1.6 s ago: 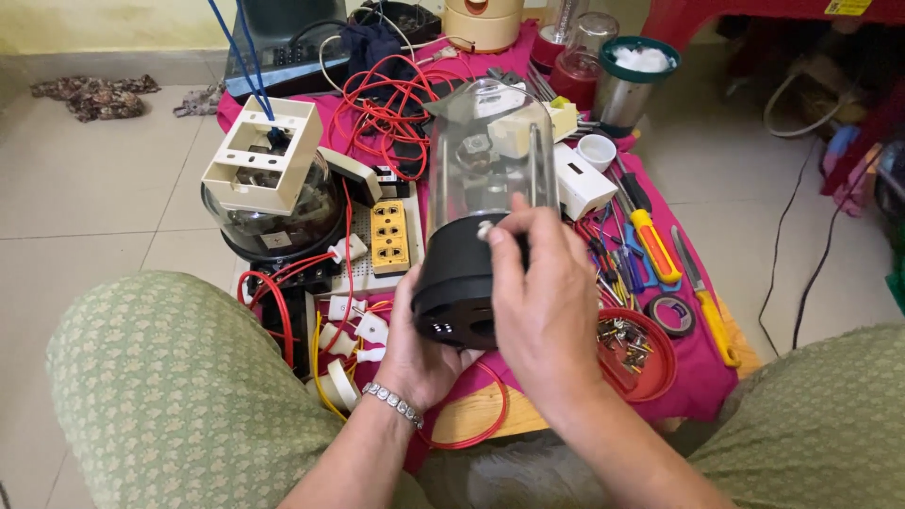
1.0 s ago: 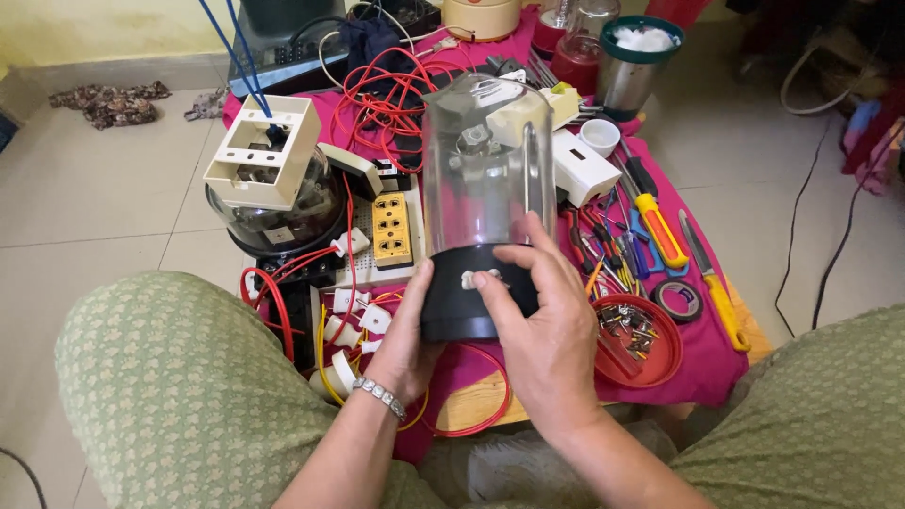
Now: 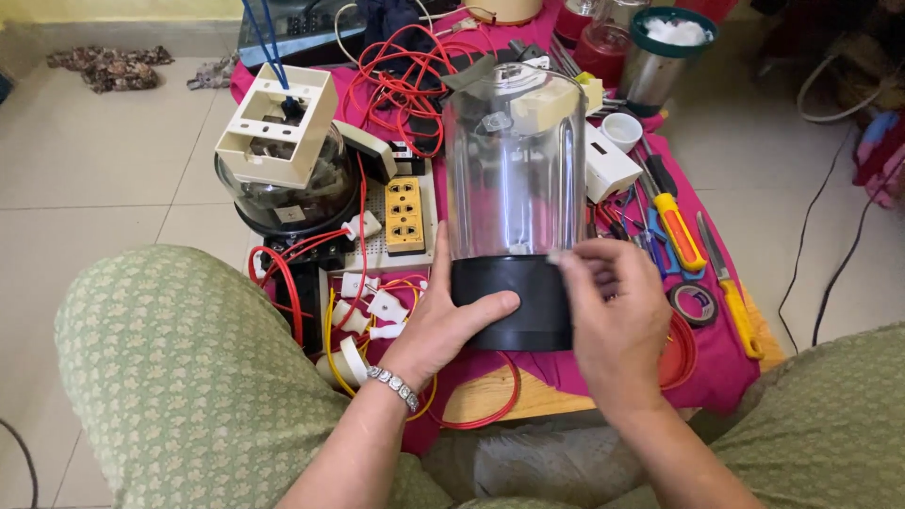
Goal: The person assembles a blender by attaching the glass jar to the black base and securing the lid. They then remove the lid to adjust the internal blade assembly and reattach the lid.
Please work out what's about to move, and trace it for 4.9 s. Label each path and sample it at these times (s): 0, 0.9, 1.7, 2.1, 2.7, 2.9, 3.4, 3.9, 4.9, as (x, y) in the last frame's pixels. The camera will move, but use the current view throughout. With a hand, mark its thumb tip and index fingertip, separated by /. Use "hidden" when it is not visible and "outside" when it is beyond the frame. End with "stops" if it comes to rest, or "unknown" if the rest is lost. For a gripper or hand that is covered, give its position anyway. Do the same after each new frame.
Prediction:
glass blender jar with black base: (515, 209) (510, 210) (508, 208) (509, 205) (508, 209) (508, 205) (505, 205) (500, 208) (497, 211)
small white cotton wad: (556, 257) (557, 264) (539, 276) (515, 291) (483, 268) (473, 313) (492, 318) (517, 311) (529, 241)
left hand: (529, 293)/(446, 212) (509, 284)/(439, 224) (472, 266)/(437, 230) (471, 266)/(437, 229) (449, 264)/(438, 232) (442, 264)/(437, 230) (439, 260)/(432, 228) (503, 266)/(436, 228) (509, 268)/(427, 217)
right hand: (557, 258)/(571, 252) (562, 273)/(568, 280) (553, 283)/(561, 289) (526, 296)/(537, 295) (494, 268)/(502, 265) (484, 315)/(492, 312) (503, 326)/(512, 309) (527, 314)/(532, 315) (535, 247)/(542, 240)

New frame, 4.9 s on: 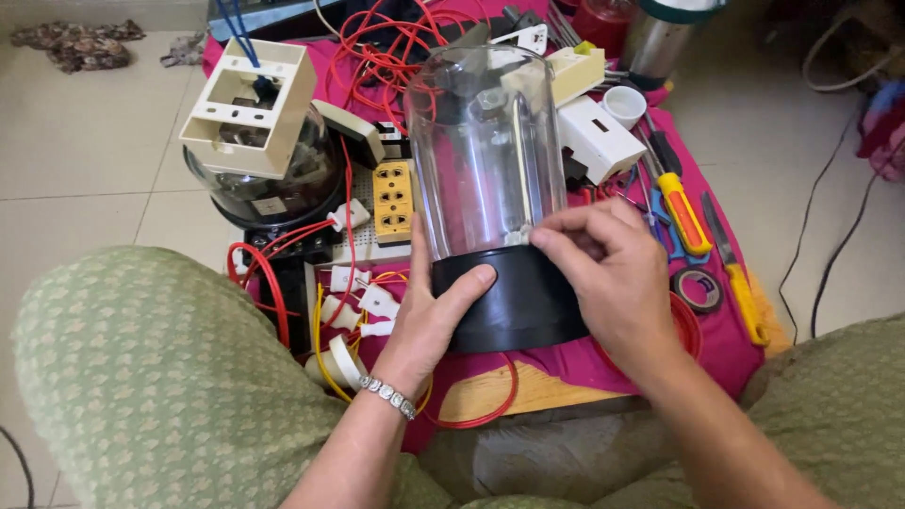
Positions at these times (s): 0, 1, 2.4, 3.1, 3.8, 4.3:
glass blender jar with black base: (492, 201) (496, 201) (496, 205) (488, 202) (491, 202) (517, 205)
small white cotton wad: (527, 233) (513, 46) (548, 77) (540, 74) (546, 98) (543, 51)
left hand: (506, 264)/(418, 208) (487, 274)/(417, 211) (477, 272)/(419, 213) (468, 270)/(417, 217) (468, 268)/(419, 216) (516, 275)/(436, 210)
right hand: (534, 240)/(542, 231) (527, 50)/(528, 47) (560, 83)/(559, 87) (552, 80)/(551, 85) (556, 105)/(550, 111) (551, 49)/(556, 56)

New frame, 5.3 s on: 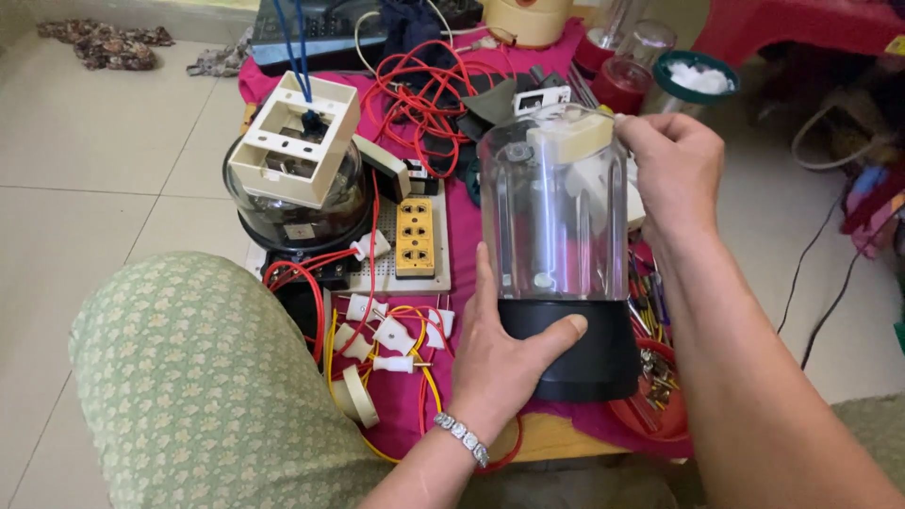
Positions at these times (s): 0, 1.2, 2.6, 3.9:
glass blender jar with black base: (557, 254) (562, 253) (571, 249) (585, 251)
left hand: (575, 327)/(475, 246) (583, 327)/(480, 245) (594, 323)/(489, 239) (620, 323)/(509, 235)
right hand: (630, 125)/(626, 136) (637, 115)/(637, 131) (626, 133)/(631, 129) (619, 119)/(625, 114)

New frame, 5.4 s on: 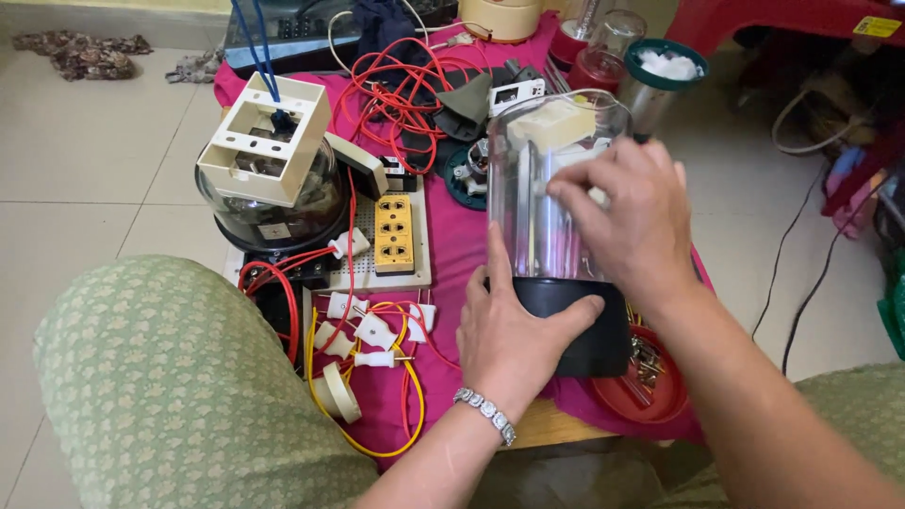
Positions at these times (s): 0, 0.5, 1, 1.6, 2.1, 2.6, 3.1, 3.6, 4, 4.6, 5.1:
glass blender jar with black base: (561, 238) (557, 235) (552, 230) (549, 230) (548, 234) (546, 231) (546, 233) (546, 232) (542, 237) (537, 238) (528, 237)
small white cotton wad: (550, 191) hidden hidden (557, 273) (602, 100) (564, 103) (548, 92) (586, 74) (585, 93) (571, 90) (544, 190)
left hand: (598, 305)/(486, 225) (593, 304)/(481, 223) (585, 302)/(474, 225) (573, 304)/(468, 227) (566, 307)/(464, 229) (565, 305)/(464, 229) (569, 302)/(463, 225) (570, 302)/(466, 225) (580, 299)/(461, 230) (573, 264)/(458, 189) (554, 252)/(446, 186)
right hand: (554, 188)/(563, 186) (578, 134)/(581, 135) (577, 263)/(575, 261) (576, 276)/(573, 269) (616, 108)/(610, 102) (578, 111)/(582, 112) (555, 99)/(561, 100) (606, 77)/(604, 82) (600, 93)/(592, 89) (582, 94)/(578, 88) (547, 193)/(553, 182)

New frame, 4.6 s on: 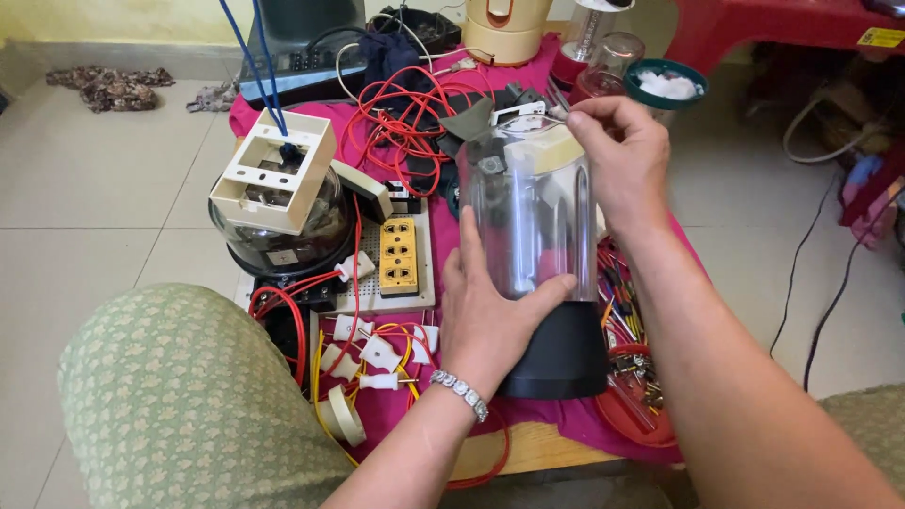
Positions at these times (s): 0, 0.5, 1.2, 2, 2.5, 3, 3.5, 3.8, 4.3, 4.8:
glass blender jar with black base: (534, 259) (525, 257) (520, 259) (513, 263) (504, 261) (508, 261) (504, 261) (502, 267) (546, 243) (528, 229)
small white cotton wad: (566, 116) (541, 211) (530, 230) (559, 180) (550, 161) (544, 180) hidden hidden hidden hidden
left hand: (569, 284)/(458, 211) (550, 273)/(447, 208) (540, 271)/(441, 209) (529, 266)/(438, 206) (515, 270)/(430, 215) (523, 264)/(433, 209) (496, 284)/(411, 234) (490, 292)/(430, 240) (534, 322)/(463, 184) (526, 310)/(453, 169)
right hand: (576, 120)/(573, 114) (544, 215)/(550, 204) (536, 234)/(540, 224) (568, 186)/(571, 183) (557, 165)/(560, 161) (553, 185)/(558, 181) (545, 113)/(521, 119) (530, 116)/(519, 133) (663, 85)/(656, 153) (611, 120)/(617, 199)

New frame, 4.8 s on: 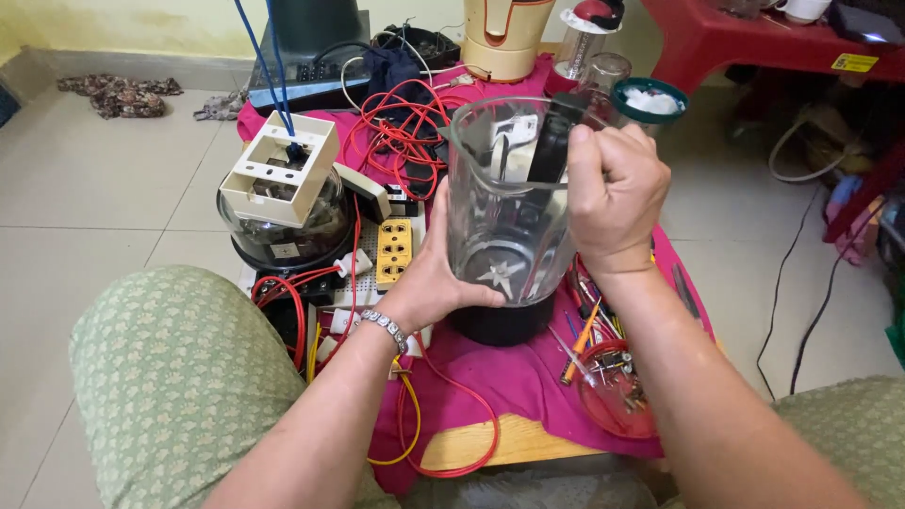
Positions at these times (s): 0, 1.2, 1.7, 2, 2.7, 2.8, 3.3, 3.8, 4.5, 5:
glass blender jar with black base: (512, 223) (504, 211) (504, 215) (494, 225) (500, 255) (498, 264) (505, 284) (505, 282) (481, 277) (482, 267)
screwdriver with clear red handle: (584, 372) (584, 372) (584, 372) (584, 372) hidden hidden hidden (591, 390) (596, 313) (605, 311)
round red dish of screws: (622, 389) (622, 389) (622, 389) (622, 389) (622, 389) (622, 389) (622, 389) (622, 389) (622, 389) (630, 405)
left hand: (511, 300)/(446, 171) (478, 289)/(439, 163) (481, 297)/(446, 171) (466, 300)/(446, 178) (489, 362)/(452, 281) (488, 373)/(447, 291) (514, 339)/(434, 239) (516, 336)/(439, 256) (497, 327)/(409, 247) (495, 308)/(410, 230)
right hand: (583, 124)/(589, 195) (546, 120)/(571, 166) (550, 137)/(572, 178) (529, 116)/(549, 165) (513, 214)/(535, 265) (508, 229)/(537, 282) (519, 227)/(538, 280) (575, 355)/(590, 340) (608, 324)/(609, 321) (615, 373)/(600, 335)

